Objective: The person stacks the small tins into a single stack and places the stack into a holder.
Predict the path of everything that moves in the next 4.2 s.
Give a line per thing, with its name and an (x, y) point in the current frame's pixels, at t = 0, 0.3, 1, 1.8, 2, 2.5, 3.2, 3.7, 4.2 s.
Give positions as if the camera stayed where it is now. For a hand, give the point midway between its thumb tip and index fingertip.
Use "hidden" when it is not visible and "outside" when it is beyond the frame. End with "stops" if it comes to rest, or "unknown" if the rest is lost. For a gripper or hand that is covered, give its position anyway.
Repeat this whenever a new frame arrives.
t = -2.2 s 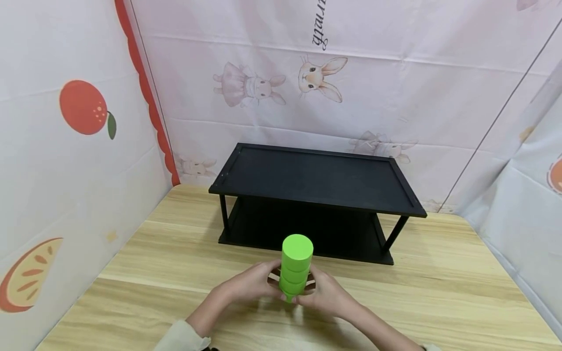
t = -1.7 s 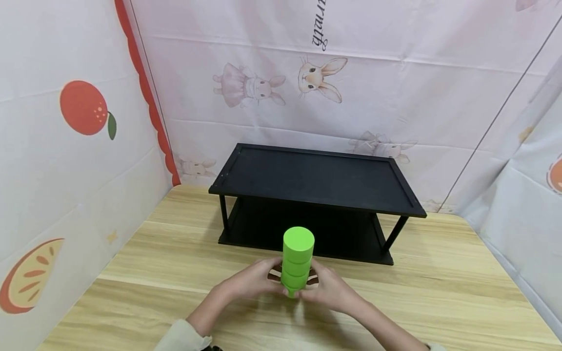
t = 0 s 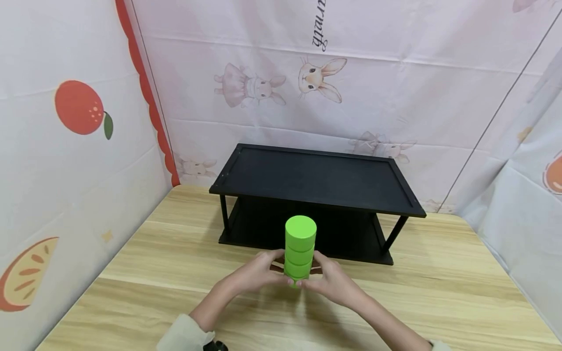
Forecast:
stack of green round tins: (299, 250) (300, 247) (303, 246) (306, 239) (307, 239) (308, 236) (310, 232) (311, 230) (313, 226)
left hand: (291, 268) (291, 266) (294, 266) (297, 261) (298, 260) (300, 258) (300, 255) (301, 252) (303, 248)
right hand: (294, 269) (294, 267) (296, 265) (299, 259) (300, 259) (302, 258) (303, 254) (304, 251) (306, 248)

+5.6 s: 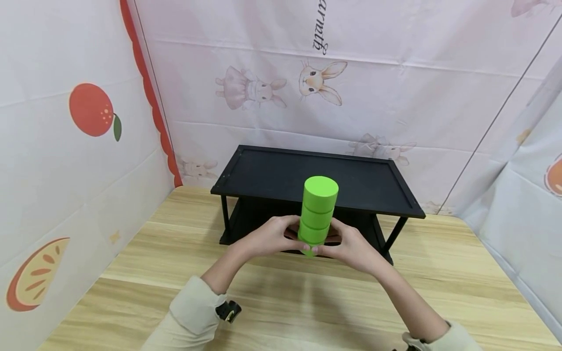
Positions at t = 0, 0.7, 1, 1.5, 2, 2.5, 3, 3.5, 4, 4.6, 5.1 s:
stack of green round tins: (317, 214) (317, 211) (318, 208) (318, 206) (319, 204) (320, 199) (319, 196) (320, 193) (321, 189) (321, 182) (322, 176)
left hand: (306, 236) (306, 233) (306, 231) (306, 230) (308, 228) (308, 224) (308, 220) (309, 217) (309, 213) (310, 206) (310, 201)
right hand: (309, 237) (310, 233) (310, 231) (309, 230) (311, 228) (311, 224) (311, 221) (313, 218) (312, 214) (313, 207) (314, 201)

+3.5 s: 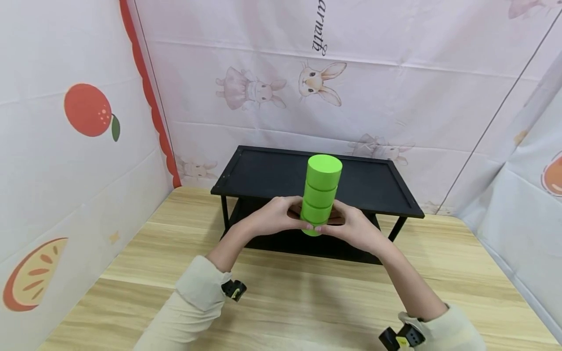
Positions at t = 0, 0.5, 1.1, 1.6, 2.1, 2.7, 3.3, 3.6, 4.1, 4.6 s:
stack of green round tins: (320, 193) (320, 189) (321, 182) (322, 176) (324, 172) (323, 164) (322, 160) (322, 158) (320, 155) (319, 153)
left hand: (308, 217) (309, 213) (310, 206) (310, 201) (311, 195) (311, 188) (311, 182) (310, 180) (310, 177) (310, 174)
right hand: (312, 218) (312, 213) (313, 207) (313, 201) (314, 195) (314, 188) (314, 183) (314, 181) (313, 177) (313, 174)

